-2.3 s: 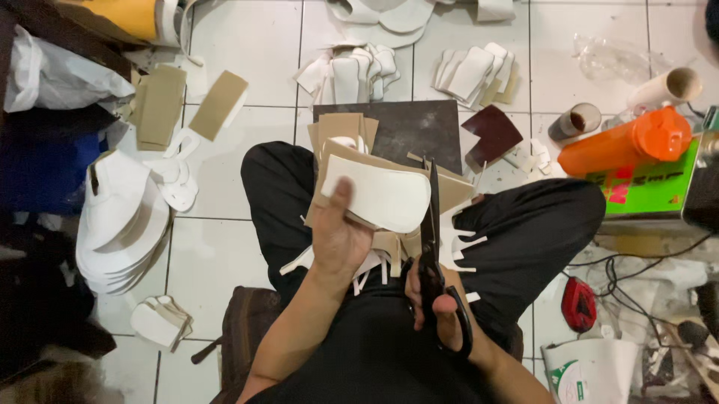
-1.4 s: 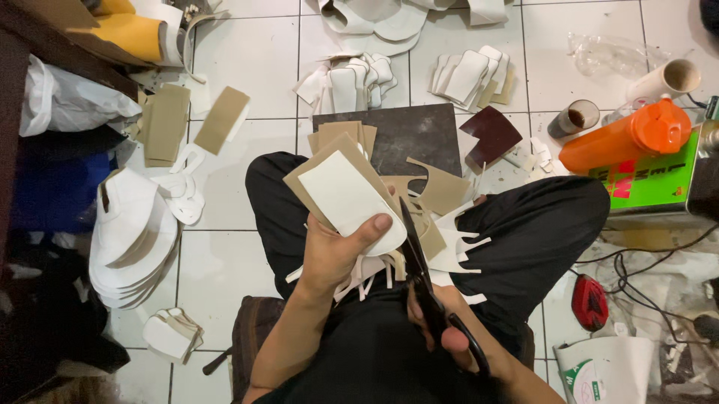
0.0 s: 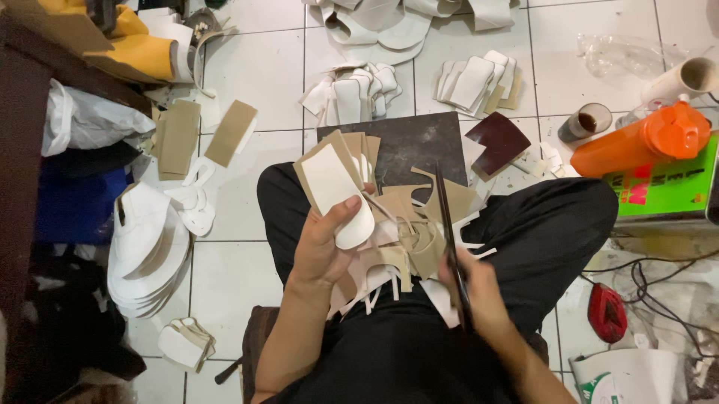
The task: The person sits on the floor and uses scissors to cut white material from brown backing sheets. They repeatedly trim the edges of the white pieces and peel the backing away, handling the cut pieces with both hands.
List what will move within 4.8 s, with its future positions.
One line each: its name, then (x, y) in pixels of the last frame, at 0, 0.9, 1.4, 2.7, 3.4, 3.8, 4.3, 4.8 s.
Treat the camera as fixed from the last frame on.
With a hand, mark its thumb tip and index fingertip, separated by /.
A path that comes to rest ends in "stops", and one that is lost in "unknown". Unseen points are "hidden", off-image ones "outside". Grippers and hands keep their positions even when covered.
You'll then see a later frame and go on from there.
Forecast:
large black scissors: (453, 252) (434, 181) stops
white piece with brown backing: (335, 191) (324, 188) (415, 198) (413, 229) (398, 246) (392, 225) (399, 231) (395, 233)
left hand: (355, 199)/(355, 166) (352, 193)/(357, 182) (376, 201)/(344, 168) (401, 233)/(409, 227) (403, 268)/(407, 248) (384, 221)/(396, 209) (389, 234)/(401, 213) (393, 240)/(393, 219)
right hand: (439, 270)/(442, 272) (415, 254)/(405, 219) (433, 211)/(439, 206) (443, 207)/(438, 227) (397, 206)/(400, 216) (414, 221)/(417, 215) (436, 229)/(426, 227) (435, 231)/(426, 227)

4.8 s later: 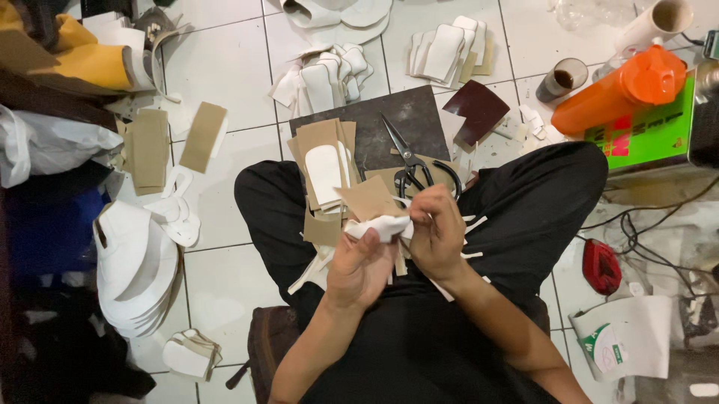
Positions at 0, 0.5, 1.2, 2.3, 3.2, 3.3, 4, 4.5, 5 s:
white piece with brown backing: (377, 220) (367, 220) (367, 232) (380, 224) (373, 214) (375, 213) (384, 218) (389, 221) (392, 219)
left hand: (377, 227)/(374, 205) (384, 228)/(370, 218) (388, 239)/(375, 240) (386, 235)/(364, 200) (374, 218)/(362, 181) (376, 220)/(363, 179) (371, 219)/(362, 188) (394, 224)/(383, 212) (399, 229)/(396, 204)
right hand: (417, 213)/(409, 210) (400, 209)/(398, 211) (396, 218)/(390, 220) (407, 210)/(394, 198) (392, 217)/(403, 195) (394, 215)/(403, 199) (402, 212)/(407, 209) (404, 221)/(405, 215) (404, 227)/(412, 216)

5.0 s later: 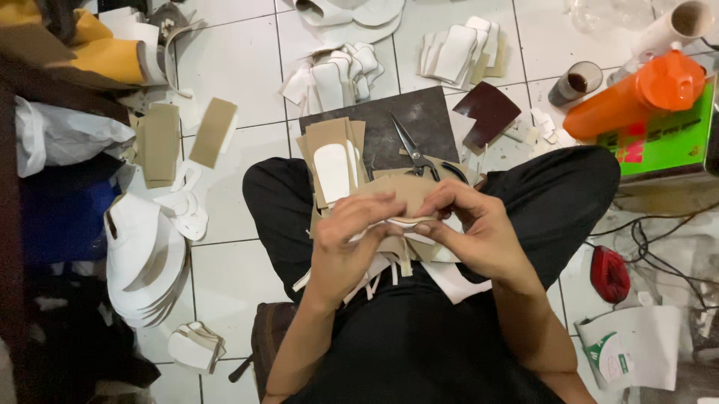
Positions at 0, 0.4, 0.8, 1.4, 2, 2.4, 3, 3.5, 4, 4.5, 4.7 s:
white piece with brown backing: (399, 219) (401, 204) (422, 231) (438, 219) (428, 227) (425, 238) (429, 273) (433, 250) (429, 254) (403, 241) (404, 240)
left hand: (406, 229)/(404, 205) (364, 202)/(364, 199) (396, 217)/(397, 220) (404, 235)/(409, 218) (397, 229)/(403, 233) (400, 235)/(401, 234) (403, 243)/(404, 218) (407, 230)/(410, 219) (406, 254)/(416, 225) (400, 246)/(399, 230) (395, 236)/(389, 216)
right hand: (411, 228)/(419, 217) (416, 226)/(445, 196) (416, 249)/(417, 242) (406, 248)/(412, 227) (407, 255)/(408, 244) (423, 265)/(415, 239) (443, 321)/(412, 289) (488, 267)/(408, 256) (448, 276)/(389, 298) (390, 253)/(391, 229) (397, 245)/(401, 218)

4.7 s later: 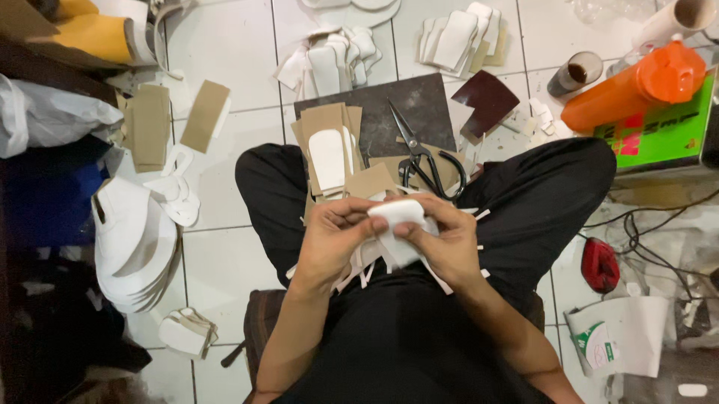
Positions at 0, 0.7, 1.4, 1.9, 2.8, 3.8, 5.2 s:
white piece with brown backing: (399, 228) (397, 219) (399, 218) (399, 221) (398, 205) (409, 211) (452, 36)
left hand: (390, 223)/(385, 203) (383, 201)/(381, 196) (395, 209)/(390, 200) (389, 197)/(388, 202) (391, 199)/(382, 199) (399, 193)/(400, 191) (337, 160)/(303, 142)
right hand: (391, 232)/(396, 205) (411, 202)/(415, 203) (414, 194)/(415, 190) (417, 195)/(417, 196) (412, 197)/(416, 193) (430, 181)/(428, 189) (457, 55)/(497, 27)

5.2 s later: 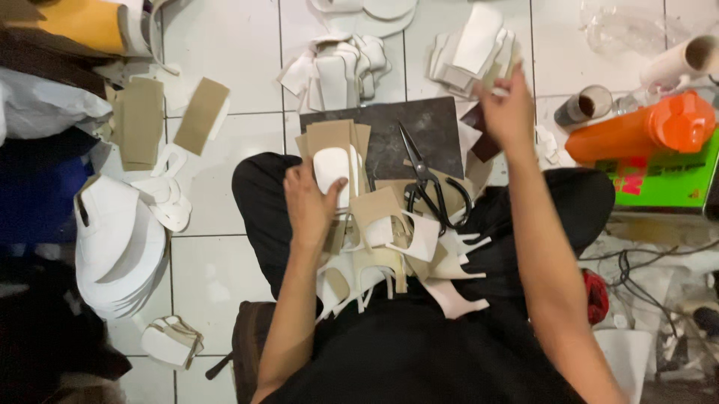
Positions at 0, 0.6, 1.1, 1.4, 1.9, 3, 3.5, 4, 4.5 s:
large black scissors: (424, 174) (450, 190) (435, 210) (431, 237) (476, 229) (530, 220) (471, 234) (451, 242) (425, 312)
white piece with brown backing: (330, 165) (310, 177) (317, 223) (333, 238) (365, 244) (392, 271) (373, 242) (343, 249) (331, 236)
left hand: (344, 180)/(310, 157) (317, 181)/(316, 168) (346, 230)/(338, 203) (361, 247)/(355, 222) (394, 272)/(389, 236) (424, 324)/(434, 268) (404, 265)/(395, 235) (383, 256)/(379, 239) (354, 245)/(343, 206)
right hand: (477, 84)/(520, 59) (449, 204)/(461, 184) (418, 250)/(439, 215) (429, 258)/(454, 225) (421, 264)/(440, 241) (485, 234)/(535, 208) (425, 269)/(442, 243) (446, 279)/(409, 246) (436, 365)/(399, 305)

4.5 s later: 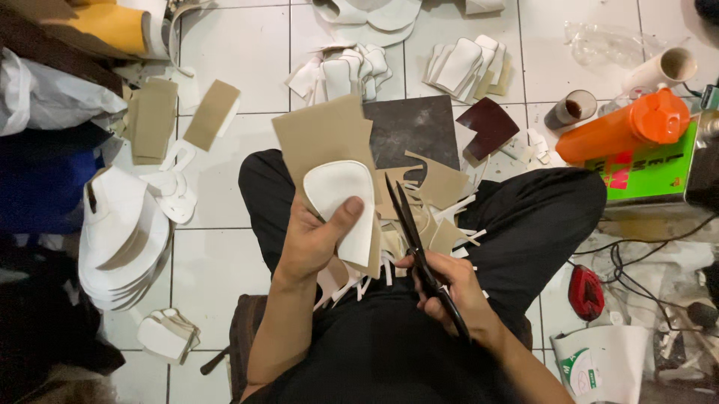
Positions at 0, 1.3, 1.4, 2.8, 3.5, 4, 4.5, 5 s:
large black scissors: (421, 264) (423, 263) (421, 266) (425, 290) (420, 253) (421, 262) (419, 279) (415, 281)
white piece with brown backing: (335, 191) (376, 208) (374, 211) (360, 259) (356, 200) (353, 214) (335, 201) (332, 205)
left hand: (356, 200)/(345, 169) (381, 207)/(377, 182) (371, 196)/(375, 176) (395, 252)/(372, 250) (378, 225)/(360, 181) (380, 213)/(362, 187) (367, 213)/(352, 181) (364, 219)/(350, 184)
right hand: (432, 304)/(397, 267) (443, 312)/(408, 288) (444, 315)/(416, 296) (455, 335)/(427, 310) (441, 301)/(411, 285) (462, 314)/(408, 295) (459, 332)/(432, 322) (448, 333)/(434, 319)

